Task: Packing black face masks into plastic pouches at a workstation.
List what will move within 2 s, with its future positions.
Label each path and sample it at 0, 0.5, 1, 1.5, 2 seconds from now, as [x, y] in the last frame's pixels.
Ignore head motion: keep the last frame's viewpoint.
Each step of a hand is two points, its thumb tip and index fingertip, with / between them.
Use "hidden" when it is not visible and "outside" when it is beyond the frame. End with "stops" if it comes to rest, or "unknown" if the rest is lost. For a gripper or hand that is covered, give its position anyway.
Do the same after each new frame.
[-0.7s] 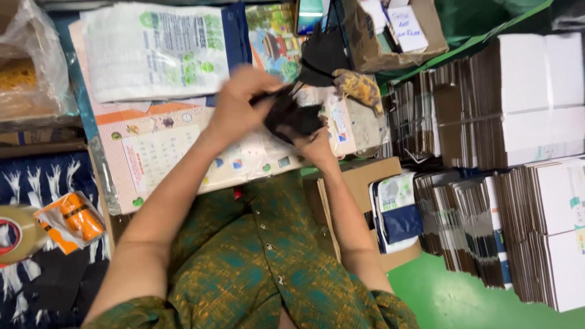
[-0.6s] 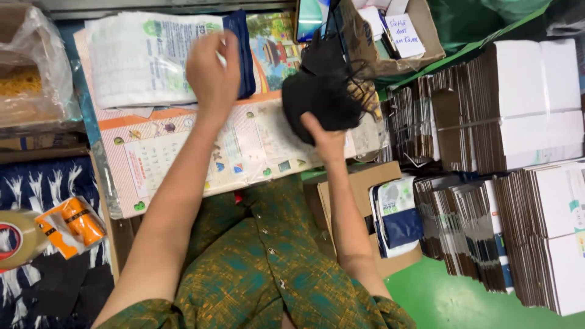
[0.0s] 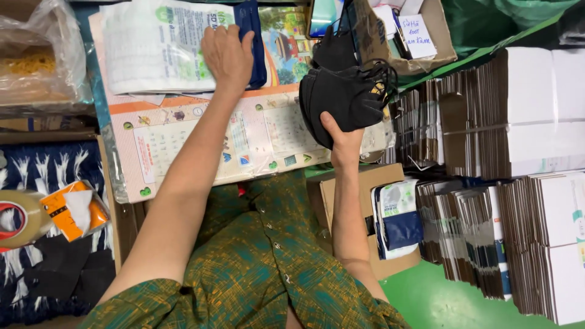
stack of black face masks: [340, 102] [329, 103] [311, 88] [325, 95] [340, 90]
printed plastic pouch with navy top: [183, 46] [189, 45] [252, 52] [266, 64] [317, 77]
left hand: [253, 34]/[239, 33] [244, 30]/[239, 30] [273, 65]/[273, 67] [282, 66]/[285, 58] [307, 76]/[314, 55]
right hand: [325, 117]/[341, 96] [314, 119]/[331, 97] [305, 106]/[313, 89] [317, 104]/[332, 92] [330, 109]/[334, 104]

